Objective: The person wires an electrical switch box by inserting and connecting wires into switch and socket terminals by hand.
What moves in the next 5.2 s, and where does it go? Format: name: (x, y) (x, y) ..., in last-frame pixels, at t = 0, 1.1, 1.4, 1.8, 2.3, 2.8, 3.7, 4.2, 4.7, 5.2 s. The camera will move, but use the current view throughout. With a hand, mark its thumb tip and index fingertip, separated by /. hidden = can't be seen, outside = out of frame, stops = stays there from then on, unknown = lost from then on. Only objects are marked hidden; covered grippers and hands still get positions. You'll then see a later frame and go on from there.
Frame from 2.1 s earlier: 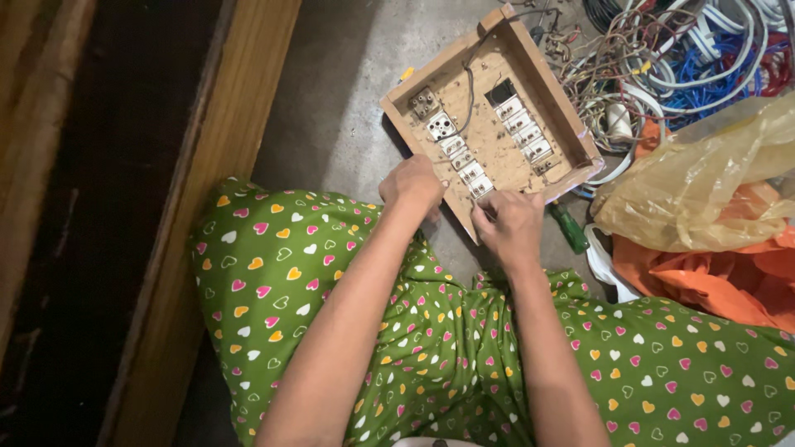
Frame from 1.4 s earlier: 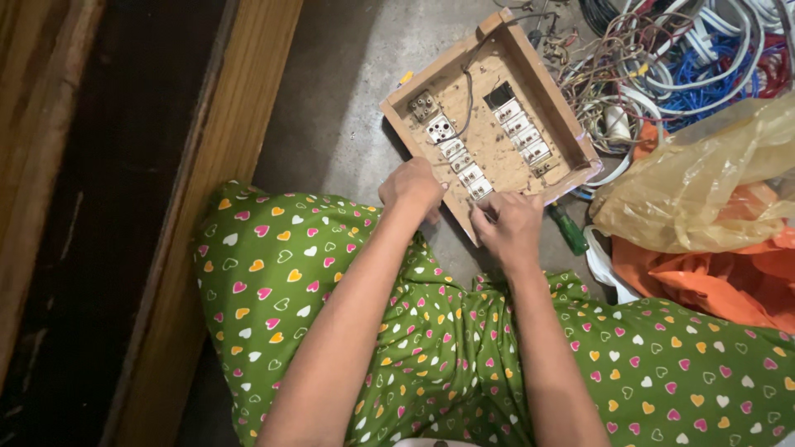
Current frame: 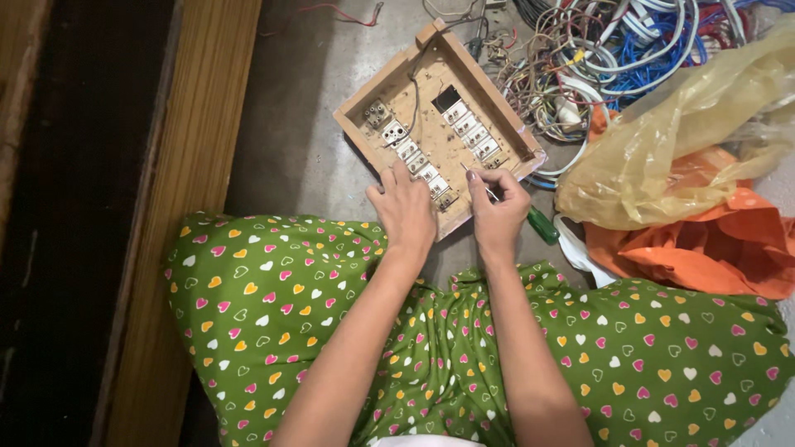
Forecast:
short dark wire with stripped end: (478, 181) (476, 186) (476, 188) (476, 189) (476, 189) (477, 189) (474, 191) (474, 195) (479, 191) (459, 192)
left hand: (424, 203)/(421, 196) (426, 196)/(421, 191) (427, 199)/(421, 192) (426, 200)/(418, 191) (432, 202)/(421, 191) (433, 198)/(417, 192) (321, 169)/(294, 155) (307, 151)/(276, 146) (415, 194)/(408, 199) (410, 199)/(397, 193)
right hand: (473, 174)/(474, 177) (466, 176)/(468, 178) (464, 177)/(467, 180) (465, 177)/(467, 179) (464, 178)/(466, 179) (464, 178)/(466, 180) (465, 182)/(468, 183) (465, 186)/(468, 187) (470, 185)/(472, 180) (457, 192)/(462, 187)

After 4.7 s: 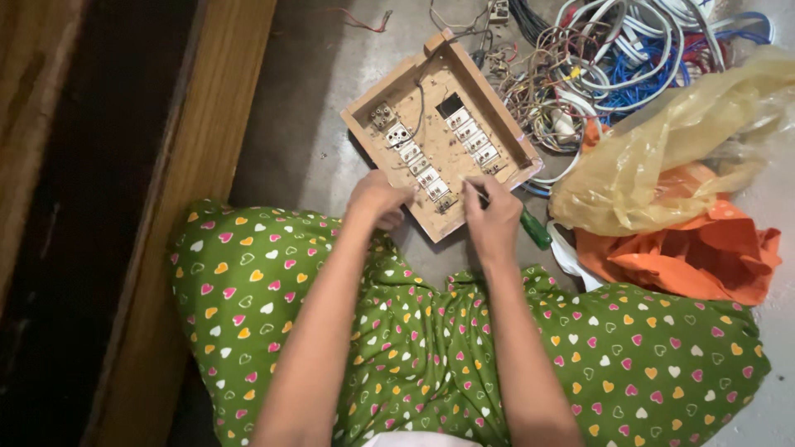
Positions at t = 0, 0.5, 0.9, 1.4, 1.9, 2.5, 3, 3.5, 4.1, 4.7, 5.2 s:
short dark wire with stripped end: (477, 191) (457, 191) (452, 189) (452, 187) (450, 186) (448, 190) (451, 191) (448, 190) (449, 190) (451, 186) (453, 180)
right hand: (469, 184)/(470, 180) (455, 192)/(460, 187) (454, 191)/(458, 183) (453, 190)/(454, 184) (446, 189)/(454, 187) (445, 191)/(457, 190) (450, 190)/(461, 192) (444, 187)/(457, 191) (450, 189)/(460, 192) (451, 186)/(460, 189) (453, 182)/(456, 180)

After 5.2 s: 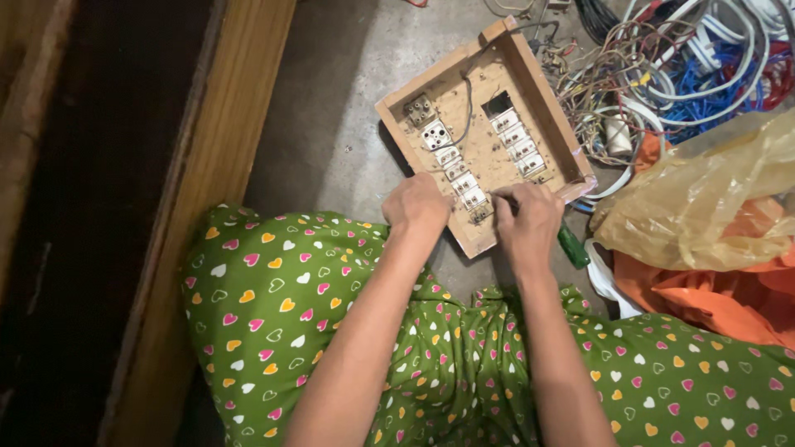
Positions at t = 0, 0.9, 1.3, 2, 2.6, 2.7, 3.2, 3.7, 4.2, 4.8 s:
right hand: (495, 197)/(500, 196) (501, 193)/(501, 193) (505, 197)/(501, 192) (500, 196)/(498, 191) (505, 198)/(501, 184) (500, 195)/(499, 183) (500, 184)/(502, 177) (505, 196)/(504, 187) (504, 195)/(503, 188) (507, 183)/(505, 175)

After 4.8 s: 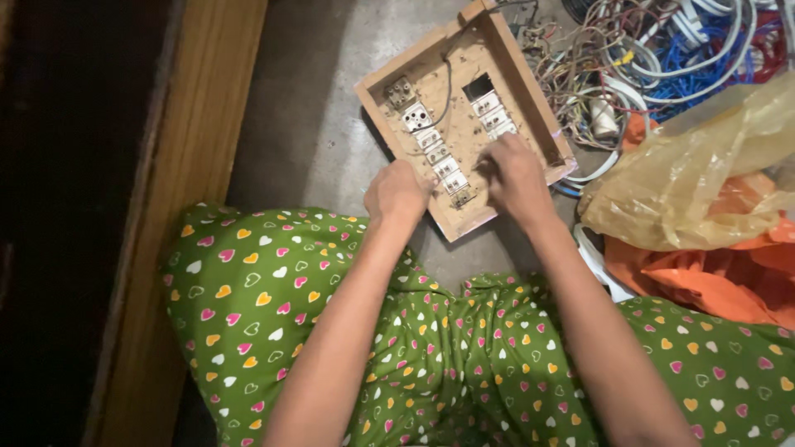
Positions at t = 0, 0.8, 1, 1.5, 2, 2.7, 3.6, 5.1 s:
right hand: (489, 168)/(486, 160) (485, 180)/(479, 168) (483, 176)/(481, 168) (482, 179)/(479, 170) (476, 193)/(472, 183) (481, 176)/(478, 168) (482, 182)/(480, 173) (489, 193)/(487, 173)

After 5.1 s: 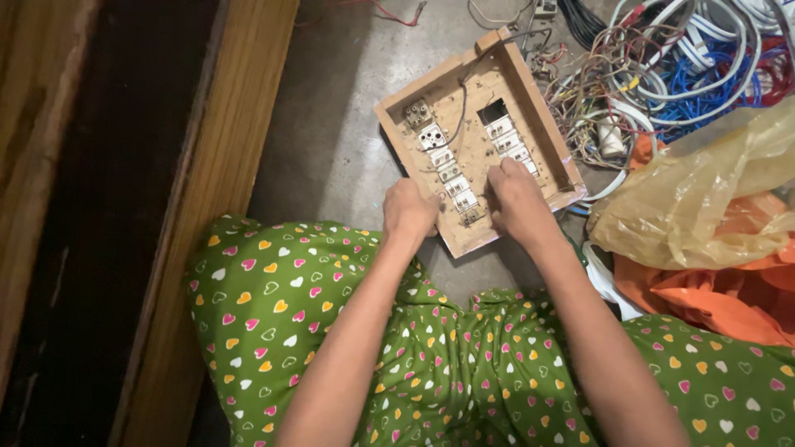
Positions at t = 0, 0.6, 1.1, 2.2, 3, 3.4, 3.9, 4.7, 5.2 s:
short dark wire with stripped end: (486, 194) (482, 189) (483, 192) (476, 191) (489, 188) (486, 183) (487, 178) (494, 175) (494, 187)
right hand: (499, 208)/(497, 189) (493, 198)/(491, 187) (495, 204)/(492, 188) (487, 206)/(484, 193) (500, 201)/(496, 187) (496, 194)/(494, 183) (496, 186)/(493, 175) (497, 180)/(498, 173) (496, 193)/(502, 191)

